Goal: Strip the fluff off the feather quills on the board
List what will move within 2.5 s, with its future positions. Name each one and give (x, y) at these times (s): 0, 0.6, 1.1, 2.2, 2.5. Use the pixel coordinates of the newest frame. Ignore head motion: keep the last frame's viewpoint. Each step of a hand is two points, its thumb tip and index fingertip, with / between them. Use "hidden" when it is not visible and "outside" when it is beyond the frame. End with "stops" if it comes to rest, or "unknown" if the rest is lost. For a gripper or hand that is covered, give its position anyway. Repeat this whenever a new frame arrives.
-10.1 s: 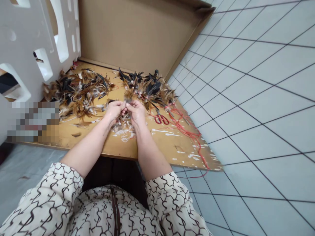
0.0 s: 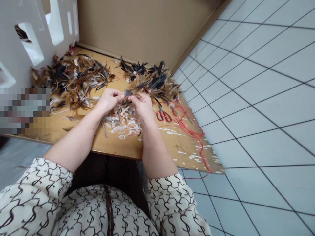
bunch of brown and black feathers: (136, 88) (125, 102) (143, 94) (130, 93) (125, 100)
left hand: (124, 96)/(123, 101) (123, 100)/(124, 105) (132, 102)/(128, 105) (122, 96)/(121, 99) (121, 105)/(120, 108)
right hand: (127, 94)/(129, 99) (127, 98)/(125, 103) (126, 98)/(127, 103) (120, 101)/(123, 106) (125, 102)/(126, 107)

